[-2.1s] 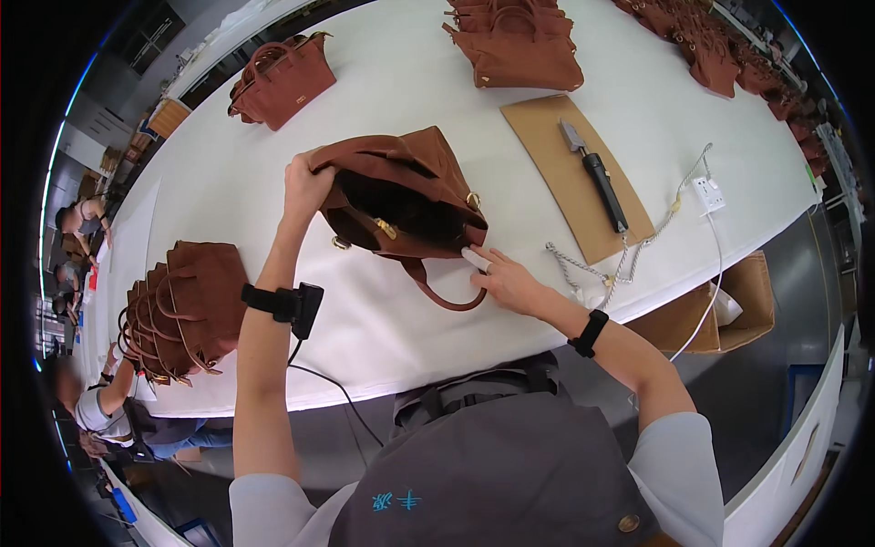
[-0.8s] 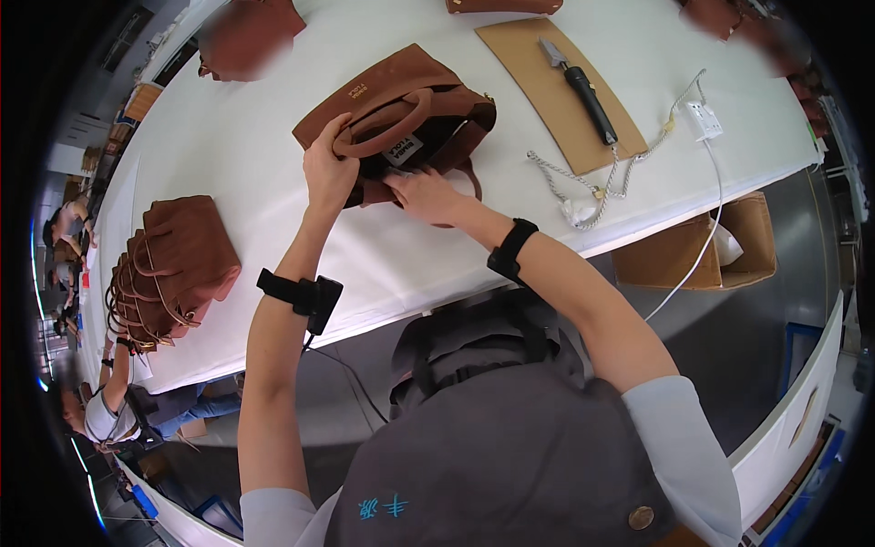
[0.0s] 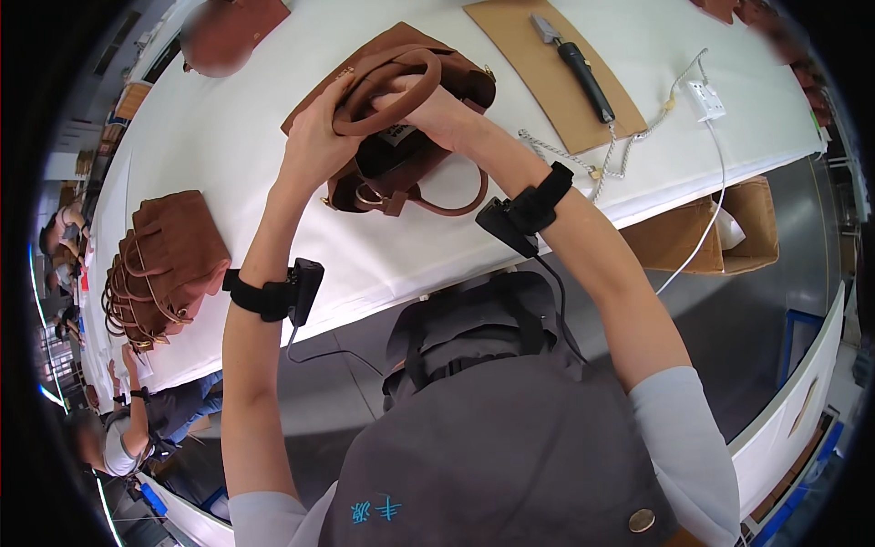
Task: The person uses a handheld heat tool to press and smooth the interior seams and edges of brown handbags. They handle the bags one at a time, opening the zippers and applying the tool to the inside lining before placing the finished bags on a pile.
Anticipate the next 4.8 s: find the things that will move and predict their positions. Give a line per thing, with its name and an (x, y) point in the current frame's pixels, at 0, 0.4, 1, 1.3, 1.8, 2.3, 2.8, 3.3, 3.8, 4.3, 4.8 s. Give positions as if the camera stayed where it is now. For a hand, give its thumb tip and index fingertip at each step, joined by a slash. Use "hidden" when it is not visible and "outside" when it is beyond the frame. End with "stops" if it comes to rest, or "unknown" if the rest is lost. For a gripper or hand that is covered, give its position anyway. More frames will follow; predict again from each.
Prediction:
left hand: (366, 121)/(354, 78) (319, 101)/(331, 68) (321, 121)/(326, 87) (333, 132)/(336, 101) (326, 126)/(334, 94) (324, 131)/(337, 96) (316, 124)/(327, 93) (328, 136)/(339, 105) (332, 124)/(336, 93) (323, 128)/(336, 98) (326, 128)/(339, 97)
right hand: (376, 102)/(365, 97) (385, 220)/(368, 202) (398, 190)/(397, 167) (372, 242)/(353, 205) (423, 156)/(416, 138) (396, 192)/(383, 167) (414, 192)/(410, 162) (414, 204)/(403, 183) (377, 136)/(369, 116) (400, 175)/(398, 139) (427, 172)/(437, 129)

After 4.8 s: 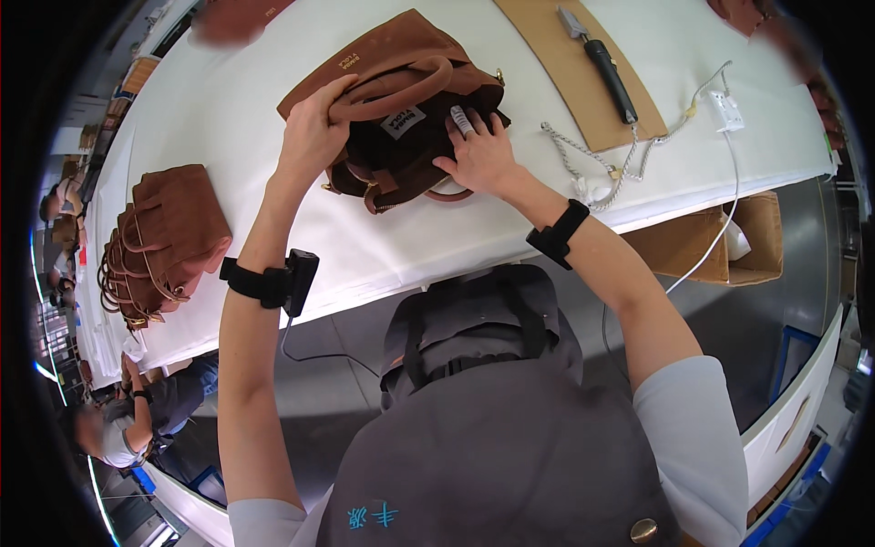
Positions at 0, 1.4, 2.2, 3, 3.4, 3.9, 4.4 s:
black-handled heat tool: (602, 62) (597, 58) (518, 152) (476, 168) (494, 156) stops
left hand: (339, 106)/(355, 75) (345, 108)/(358, 77) (346, 109)/(355, 80) (349, 115)/(359, 83) (350, 116)/(358, 84) stops
right hand: (441, 158)/(454, 115) (608, 96)/(623, 96) (554, 211)/(562, 167) (515, 222)/(515, 172) (522, 215)/(526, 164) stops

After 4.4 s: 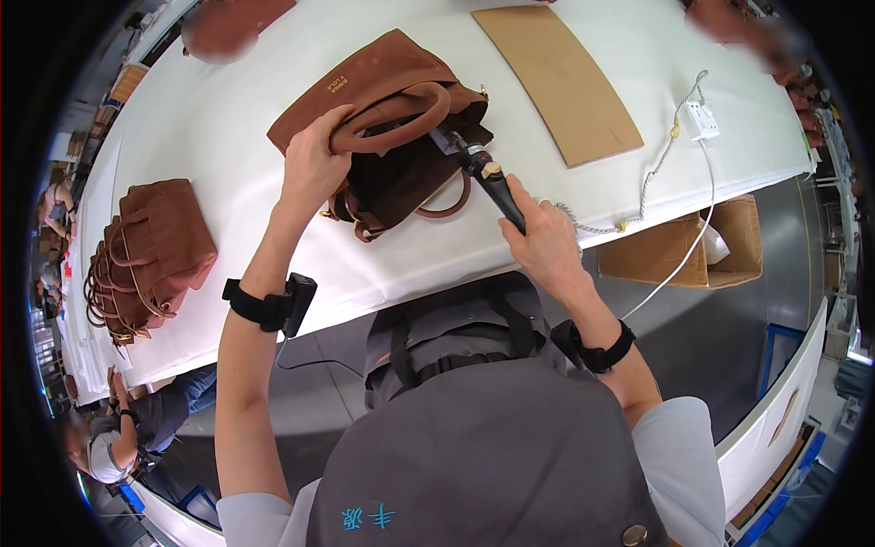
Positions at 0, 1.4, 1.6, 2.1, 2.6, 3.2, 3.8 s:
brown handbag: (383, 129) (201, 173) (189, 210) (190, 189) stops
black-handled heat tool: (481, 168) (569, 76) (551, 81) (580, 80) (585, 100) (589, 86) (589, 86)
brown handbag: hidden outside outside outside outside (367, 62) (376, 67)
left hand: (346, 134)/(351, 106) (155, 223)/(161, 229) (155, 251)/(149, 268) (213, 52)/(212, 39) outside (307, 139)/(315, 131) (403, 124)/(419, 99)
right hand: (503, 227)/(510, 179) (608, 151)/(599, 138) (589, 141)/(581, 132) (580, 114)/(586, 118) (591, 136)/(606, 125) (484, 103)/(487, 94) (444, 119)/(440, 108)

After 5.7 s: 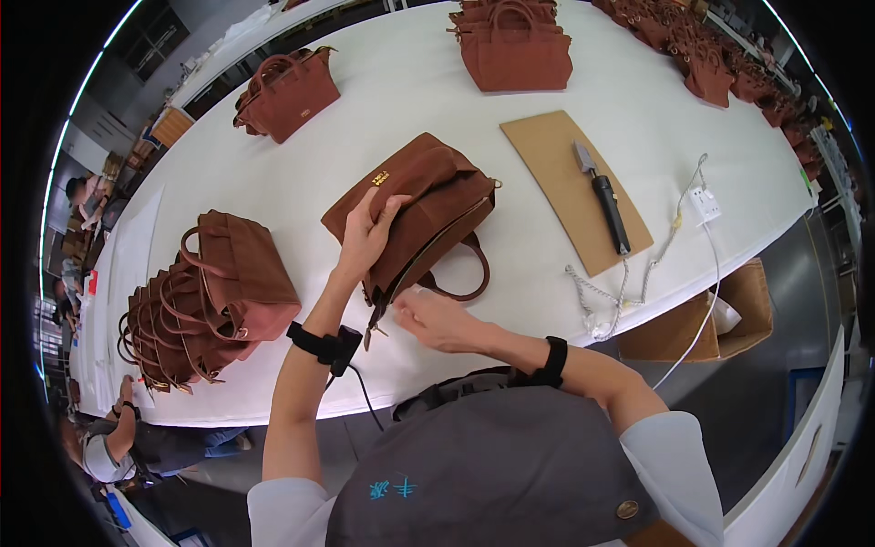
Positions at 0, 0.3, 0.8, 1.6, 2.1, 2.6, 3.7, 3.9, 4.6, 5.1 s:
black-handled heat tool: (603, 194) (603, 194) (603, 194) (603, 194) (603, 194) (603, 194) (603, 194) (603, 194) (604, 190) (544, 262)
brown handbag: (413, 215) (410, 218) (413, 226) (429, 224) (424, 240) stops
left hand: (396, 196)/(397, 198) (413, 249)/(401, 223) (368, 230)/(378, 198) (369, 218)/(370, 200) (368, 234)/(369, 214) (366, 213)/(363, 197) (378, 218)/(376, 203) stops
right hand: (401, 316)/(397, 299) (428, 232)/(418, 211) (460, 294)/(449, 290) (390, 246)/(388, 234) (462, 256)/(464, 227) (452, 259)/(441, 235) (407, 288)/(403, 273) (436, 257)/(436, 234) (607, 218)/(617, 208) (571, 305)/(571, 277)

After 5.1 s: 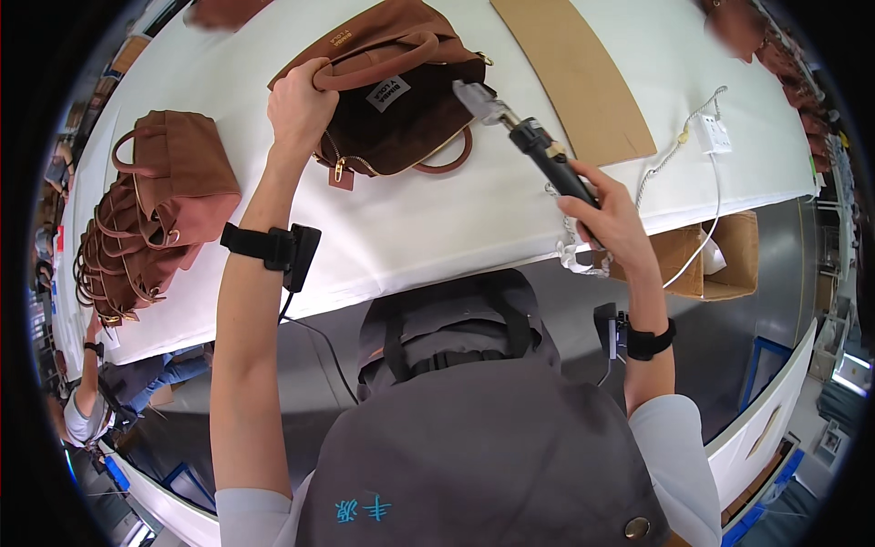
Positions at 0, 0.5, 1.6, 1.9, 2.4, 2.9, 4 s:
black-handled heat tool: (533, 141) (463, 135) (426, 164) (434, 157) (494, 120) (444, 158) (614, 82)
brown handbag: (386, 86) (387, 87) (386, 90) (387, 88) (382, 92) (383, 93) (270, 70)
left hand: (322, 77)/(327, 60) (332, 81)/(332, 66) (331, 85)/(333, 69) (335, 90)/(337, 71) (333, 94)/(335, 75) (330, 95)/(332, 76) (223, 111)/(225, 112)
right hand: (563, 196)/(565, 164) (491, 180)/(499, 138) (462, 211)/(468, 166) (469, 204)/(468, 167) (510, 170)/(517, 140) (477, 207)/(474, 171) (618, 113)/(623, 104)

